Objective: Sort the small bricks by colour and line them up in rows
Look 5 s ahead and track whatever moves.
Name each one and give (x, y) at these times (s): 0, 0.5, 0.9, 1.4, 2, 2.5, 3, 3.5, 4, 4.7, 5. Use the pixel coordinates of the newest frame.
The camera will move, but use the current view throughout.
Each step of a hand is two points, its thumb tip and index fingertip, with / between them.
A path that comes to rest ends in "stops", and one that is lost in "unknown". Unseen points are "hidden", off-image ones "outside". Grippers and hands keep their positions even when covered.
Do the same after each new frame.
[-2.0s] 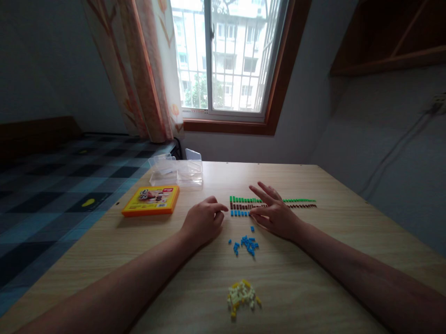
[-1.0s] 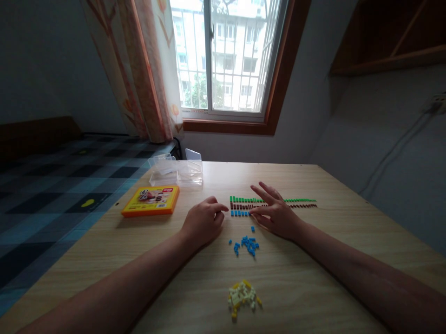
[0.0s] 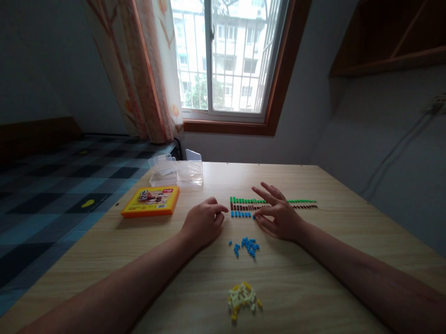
small blue brick: hidden hidden hidden hidden hidden hidden hidden (251, 234) (250, 231) (257, 219) (260, 217)
right hand: (259, 216)/(255, 219) (260, 214)/(254, 215) (258, 215)/(254, 217) (256, 213)/(254, 216) (256, 214)/(254, 216) (257, 214)/(255, 216) (254, 239)/(257, 240) (257, 235)/(257, 239) (255, 231)/(254, 234) (261, 221)/(261, 223) (263, 217)/(263, 220)

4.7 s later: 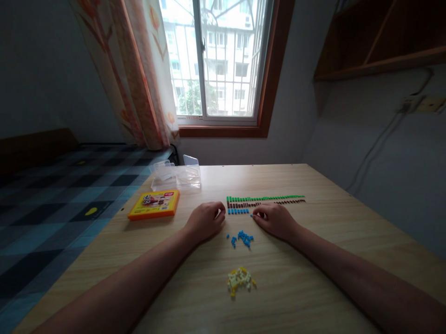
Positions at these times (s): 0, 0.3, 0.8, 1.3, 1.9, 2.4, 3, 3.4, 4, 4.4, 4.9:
left hand: (222, 214)/(224, 216) (222, 214)/(225, 215) (222, 214)/(225, 214) (221, 214)/(225, 214) (221, 214)/(225, 214) (222, 214)/(225, 214) (222, 214)/(226, 214) (222, 215)/(225, 216) (227, 222)/(224, 226) (229, 233)/(221, 232) (233, 235)/(220, 233)
right hand: (255, 216)/(255, 219) (257, 213)/(257, 216) (258, 212)/(260, 215) (259, 215)/(256, 218) (256, 214)/(248, 211) (255, 216)/(249, 216) (255, 215)/(249, 215) (256, 215)/(249, 214) (257, 217)/(248, 217) (254, 234)/(243, 233) (255, 235)/(245, 235)

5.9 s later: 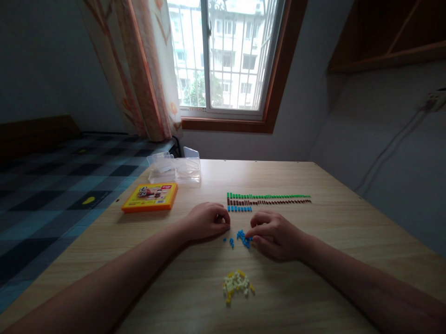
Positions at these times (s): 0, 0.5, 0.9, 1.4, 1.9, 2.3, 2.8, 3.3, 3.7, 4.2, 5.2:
left hand: (226, 227)/(228, 227) (227, 230)/(228, 229) (227, 226)/(229, 227) (225, 225)/(229, 226) (226, 224)/(229, 225) (229, 227)/(237, 225) (231, 225)/(236, 226) (227, 222)/(233, 223) (229, 225)/(226, 225) (227, 224)/(215, 222) (226, 225)/(214, 222)
right hand: (254, 240)/(248, 242) (254, 245)/(245, 245) (254, 243)/(243, 239) (249, 249)/(236, 238) (253, 229)/(240, 224) (252, 232)/(239, 229) (254, 229)/(242, 230) (254, 229)/(243, 232) (258, 232)/(249, 238) (272, 210)/(272, 229) (264, 222)/(261, 240)

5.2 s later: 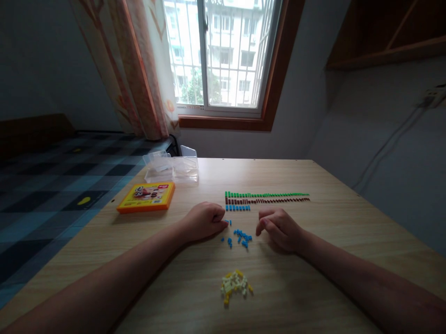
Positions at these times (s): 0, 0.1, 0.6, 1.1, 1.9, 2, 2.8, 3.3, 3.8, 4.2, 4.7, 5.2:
left hand: (224, 225)/(211, 222) (224, 225)/(212, 223) (225, 225)/(211, 222) (225, 225)/(212, 223) (228, 218)/(211, 223) (228, 220)/(211, 223) (225, 235)/(211, 227) (225, 237)/(210, 227) (227, 234)/(210, 227) (227, 232)/(212, 229) (228, 226)/(211, 225) (227, 230)/(210, 226)
right hand: (262, 221)/(259, 240) (262, 224)/(253, 240) (257, 229)/(246, 240) (253, 227)/(239, 227) (244, 243)/(230, 232) (244, 241)/(230, 228) (252, 225)/(239, 223) (248, 235)/(235, 230) (251, 234)/(239, 232) (249, 237)/(235, 230) (255, 226)/(241, 228) (255, 224)/(244, 232)

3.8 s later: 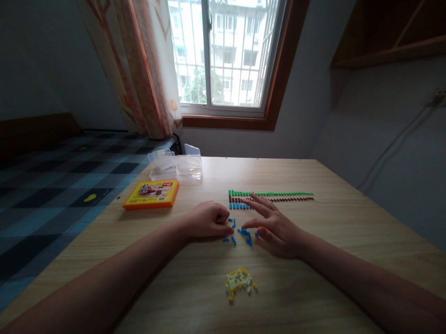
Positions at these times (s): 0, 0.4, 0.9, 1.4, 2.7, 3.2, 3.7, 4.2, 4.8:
left hand: (231, 231)/(214, 225) (231, 230)/(216, 226) (232, 224)/(215, 223) (231, 228)/(214, 223) (231, 226)/(215, 223) (232, 225)/(215, 223) (235, 217)/(215, 222) (232, 223)/(214, 220) (234, 219)/(215, 222)
right hand: (255, 232)/(243, 230) (253, 235)/(239, 227) (260, 224)/(245, 226) (260, 222)/(248, 230) (259, 237)/(251, 242) (257, 241)/(253, 246) (262, 221)/(259, 231) (256, 229)/(243, 221) (255, 225)/(242, 221)

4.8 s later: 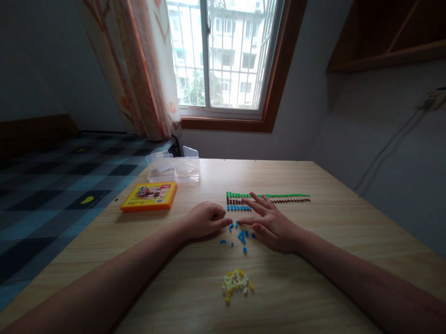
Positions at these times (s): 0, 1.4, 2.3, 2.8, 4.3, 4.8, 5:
small blue brick: (237, 225) (250, 209) (252, 208) (252, 207) hidden (252, 208) (252, 208)
small blue brick: hidden (236, 225) (236, 225) (236, 225) (238, 225) (250, 221) (256, 218)
left hand: (232, 221)/(213, 224) (231, 220)/(213, 224) (231, 221)/(213, 225) (232, 222)/(213, 225) (225, 217)/(227, 219) stops
right hand: (252, 226)/(240, 223) (256, 211)/(250, 209) (259, 209)/(254, 209) (258, 210)/(252, 209) (251, 229)/(238, 224) (257, 221)/(251, 222) (261, 217)/(258, 219)

